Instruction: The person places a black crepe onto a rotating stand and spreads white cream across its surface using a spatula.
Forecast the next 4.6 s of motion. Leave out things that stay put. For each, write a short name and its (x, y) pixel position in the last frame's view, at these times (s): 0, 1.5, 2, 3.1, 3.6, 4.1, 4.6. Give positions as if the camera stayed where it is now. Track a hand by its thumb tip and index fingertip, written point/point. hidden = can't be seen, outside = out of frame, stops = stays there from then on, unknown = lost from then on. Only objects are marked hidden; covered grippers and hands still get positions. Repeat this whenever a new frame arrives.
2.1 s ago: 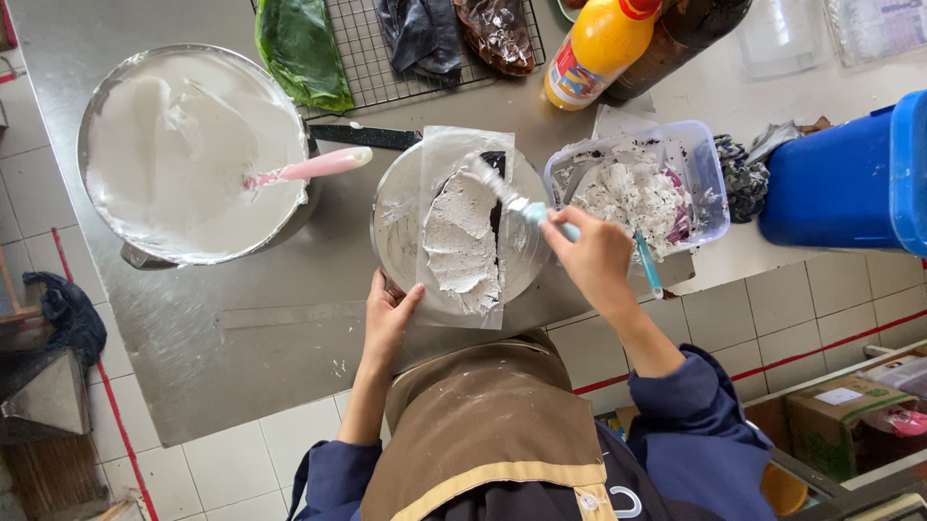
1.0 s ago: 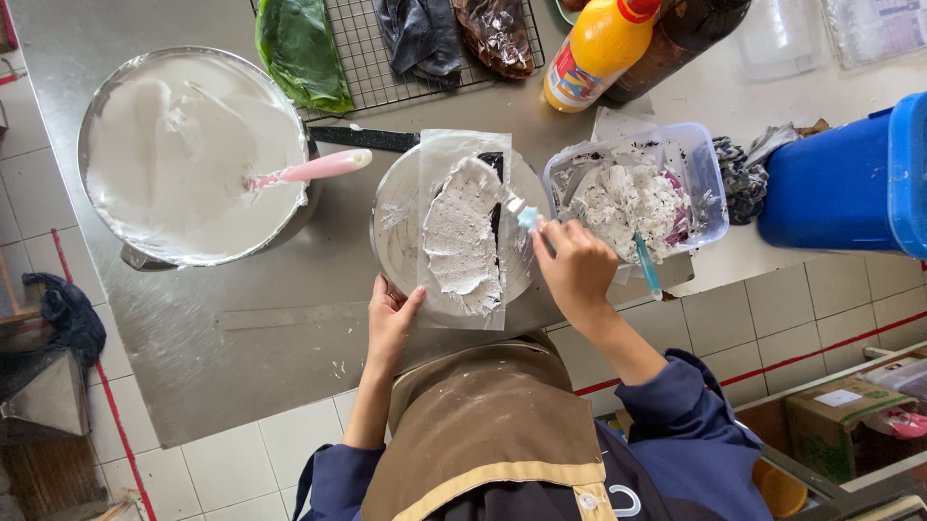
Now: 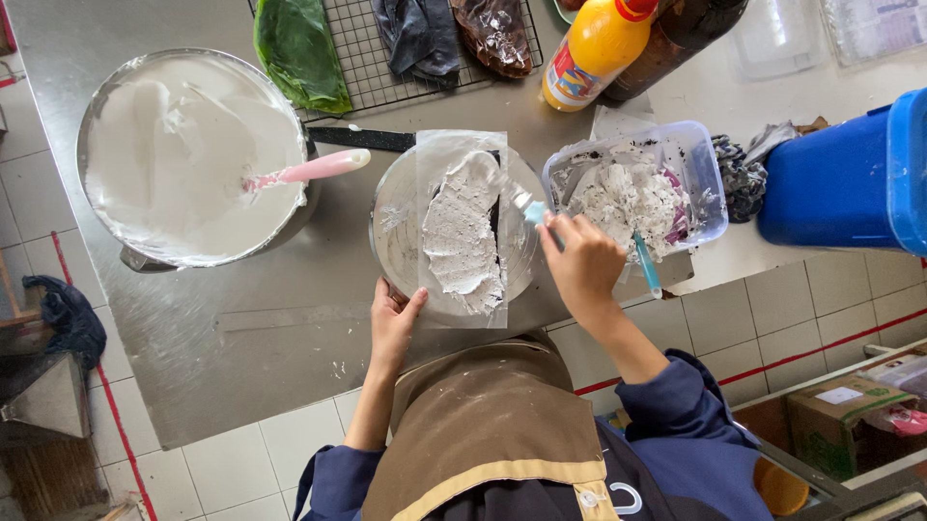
offset spatula with light blue handle: (530, 207) (498, 266) (511, 267) (544, 258) (557, 243) (531, 273) (530, 270)
left hand: (423, 291)/(410, 274) (404, 272)/(372, 240) (393, 261)/(368, 233) (390, 293)/(393, 279) stops
right hand: (541, 230)/(548, 226) (524, 281)/(528, 272) (532, 288)/(534, 278) (555, 278)/(564, 276) (566, 267)/(573, 268) (544, 293)/(554, 296) (549, 292)/(557, 289)

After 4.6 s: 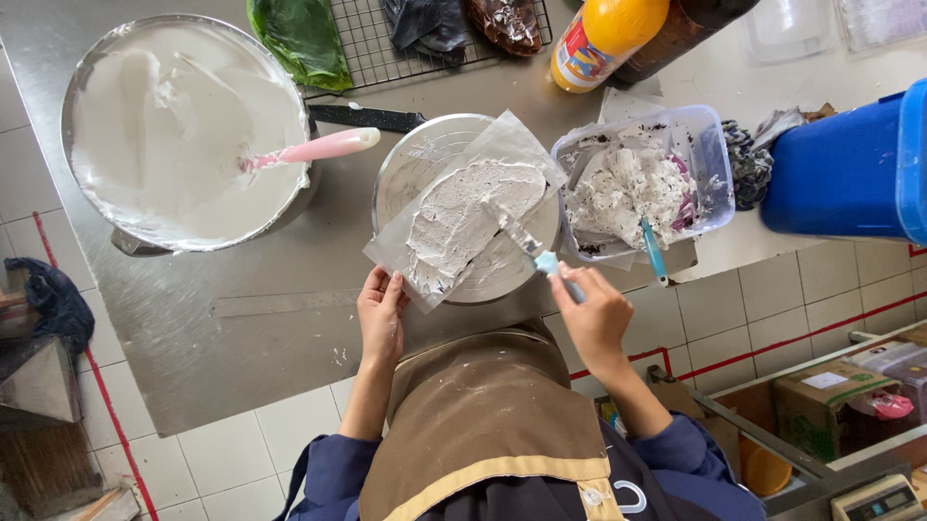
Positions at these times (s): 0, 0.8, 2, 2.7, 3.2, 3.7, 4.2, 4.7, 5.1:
offset spatula with light blue handle: (536, 252) (529, 240) (510, 258) (511, 238) (520, 227) (495, 267) (617, 245) (585, 248) (608, 246)
round metal rotating cake stand: (465, 208) (465, 208) (465, 208) (468, 206) (466, 206) (467, 205) (461, 209) (483, 201) (483, 201)
left hand: (396, 274)/(398, 263) (399, 275)/(402, 263) (396, 270)/(399, 257) (399, 273)/(403, 265) (408, 282)/(410, 272) (402, 277)/(403, 272) (362, 265)/(384, 258) (353, 251)/(374, 242) (368, 254)/(385, 238)
right hand: (554, 275)/(563, 272) (546, 256)/(556, 265) (530, 277)/(540, 272) (528, 254)/(538, 251) (536, 249)/(545, 249) (515, 286)/(525, 280) (628, 275)/(625, 274) (594, 271)/(593, 274) (609, 175)/(616, 148)

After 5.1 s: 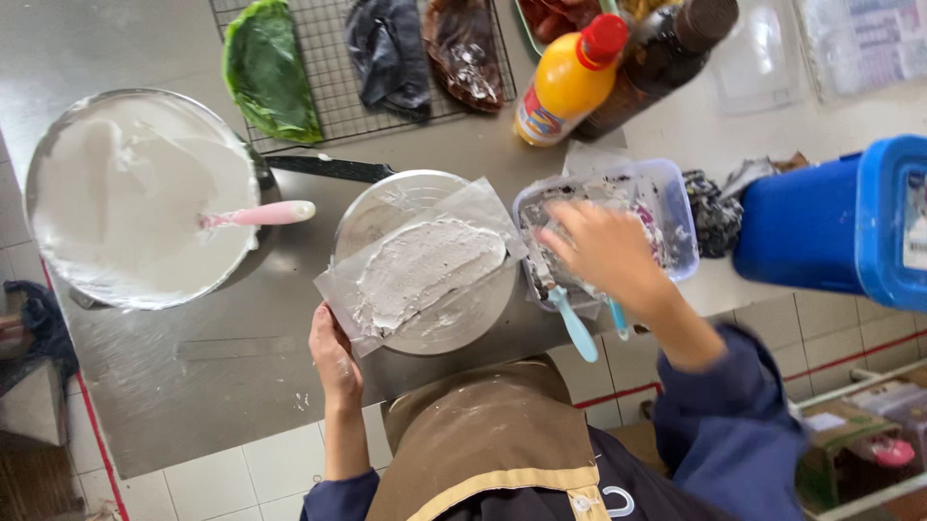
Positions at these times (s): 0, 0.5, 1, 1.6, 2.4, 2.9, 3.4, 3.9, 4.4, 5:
black half-moon crepe: (388, 55) (400, 39) (376, 105) (447, 243) (423, 271) (419, 268) (406, 239) (409, 242) (420, 257) (423, 257)
left hand: (319, 310)/(340, 292) (319, 316)/(324, 298) (374, 274)/(348, 242) (395, 265)/(394, 251) (362, 285)/(366, 280) (370, 284)/(351, 254) (345, 260)/(343, 243) (338, 257)/(335, 245) (363, 295)/(350, 279) (367, 294)/(359, 280)
right hand: (543, 237)/(551, 211) (400, 94)/(378, 62) (418, 52)/(408, 60) (491, 212)/(475, 195) (461, 230)/(446, 215) (469, 232)/(461, 222) (466, 198)/(456, 190) (476, 207)/(463, 208) (490, 231)/(479, 234) (493, 228)/(482, 230)

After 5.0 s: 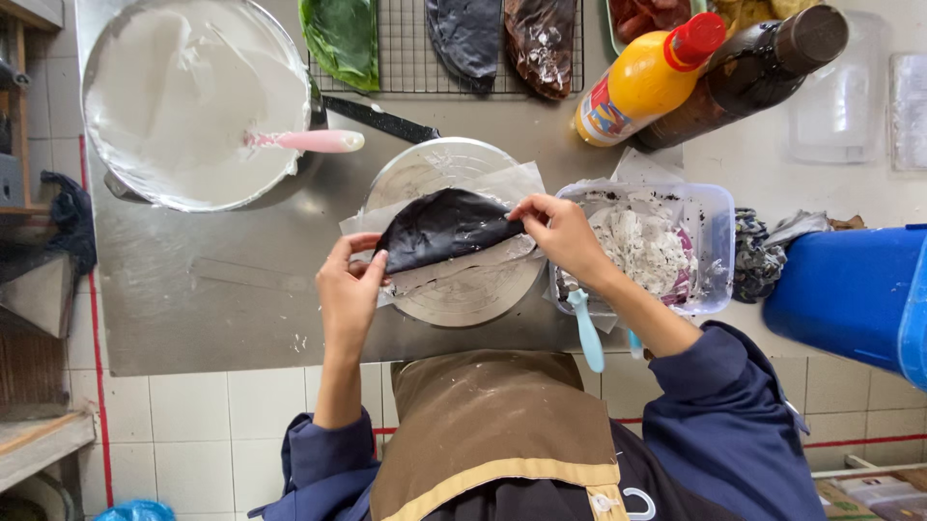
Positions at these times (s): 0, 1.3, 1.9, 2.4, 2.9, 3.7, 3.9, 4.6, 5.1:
black half-moon crepe: (446, 229) (455, 245) (449, 244) (448, 242) (450, 252) stops
left hand: (383, 252)/(378, 236) (402, 288)/(371, 260) (435, 295)/(425, 258) (418, 244)/(412, 220) (433, 233)/(430, 216) (420, 239)/(418, 219) (419, 243)/(420, 217) (405, 233)/(395, 221) (399, 234)/(375, 212)
right hand: (522, 217)/(511, 216) (531, 230)/(533, 213) (485, 270)/(474, 233) (464, 222)/(454, 199) (442, 218)/(441, 208) (469, 228)/(471, 216) (474, 222)/(463, 215) (461, 206)/(459, 193) (466, 196)/(478, 167)

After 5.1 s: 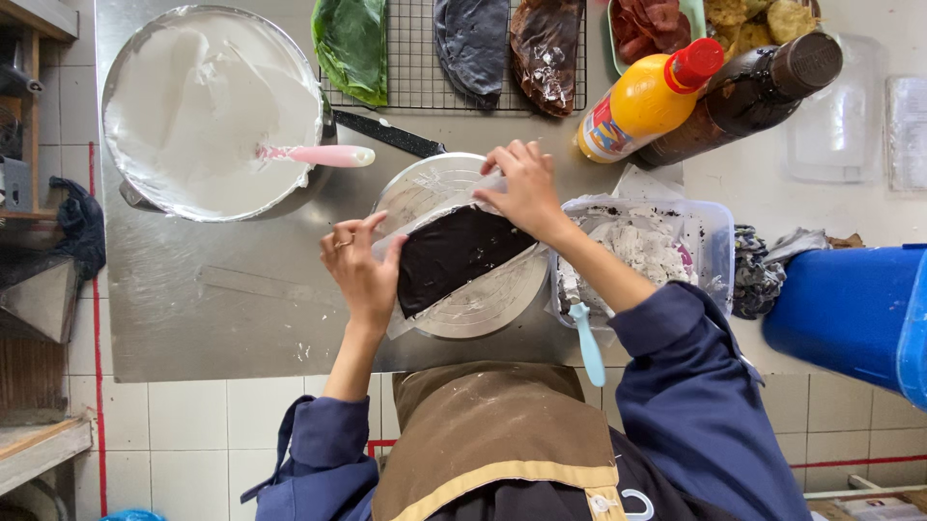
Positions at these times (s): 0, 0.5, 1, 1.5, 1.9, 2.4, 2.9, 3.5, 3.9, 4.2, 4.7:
teal-handled spoon: (643, 337) (643, 337) (643, 337) (667, 324) (698, 322) (669, 332) (636, 320) (539, 276) (618, 268) (659, 311) (653, 316)
left hand: (406, 239)/(382, 216) (454, 275)/(430, 226) (489, 272)/(464, 217) (545, 290)/(540, 234) (592, 371)/(588, 340) (564, 319)/(558, 284) (567, 318)/(557, 282) (520, 358)/(537, 345) (378, 303)/(383, 290) (350, 282)/(366, 267) (349, 274)/(378, 264)
right hand: (472, 202)/(484, 173) (458, 273)/(444, 223) (552, 232)/(554, 182) (646, 343)/(672, 339) (665, 327)/(675, 321) (655, 342)/(651, 345) (638, 326)/(628, 336) (585, 295)/(569, 273) (649, 289)/(644, 284) (653, 327)/(675, 315) (567, 332)/(573, 324)

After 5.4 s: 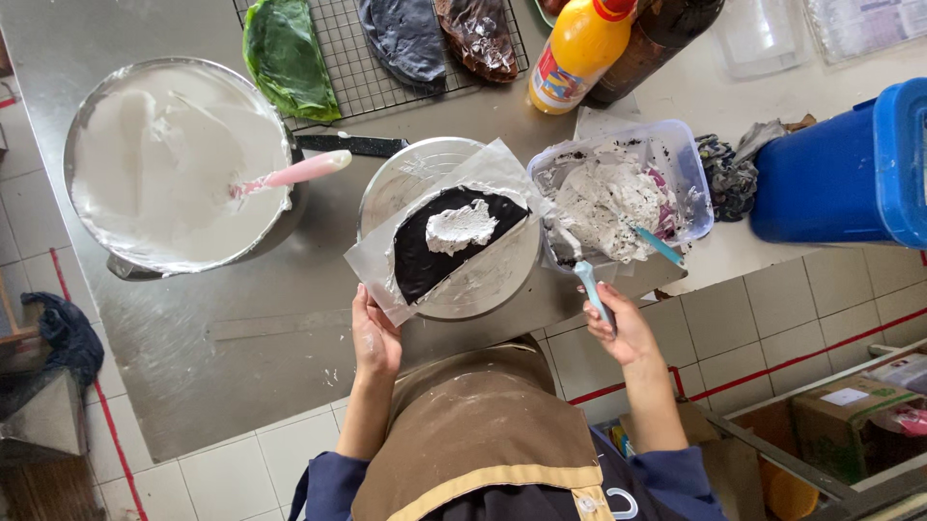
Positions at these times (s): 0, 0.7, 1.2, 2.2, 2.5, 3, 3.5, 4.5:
offset spatula with light blue handle: (582, 268) (500, 291) (514, 259) (492, 268) (506, 249) (486, 283) (478, 271) (462, 271)
left hand: (358, 287)/(381, 272) (385, 286)/(394, 279) (384, 295)/(392, 287) (384, 296)/(389, 289) (387, 296)/(392, 290) (386, 295)/(391, 287) (382, 293)/(385, 273) (380, 290)/(383, 272)
right hand: (599, 288)/(586, 290) (525, 307)/(532, 304) (524, 273)/(536, 272) (507, 280)/(513, 274) (517, 262)/(526, 259) (499, 295)/(507, 288) (496, 283)/(500, 275) (481, 279)/(487, 269)

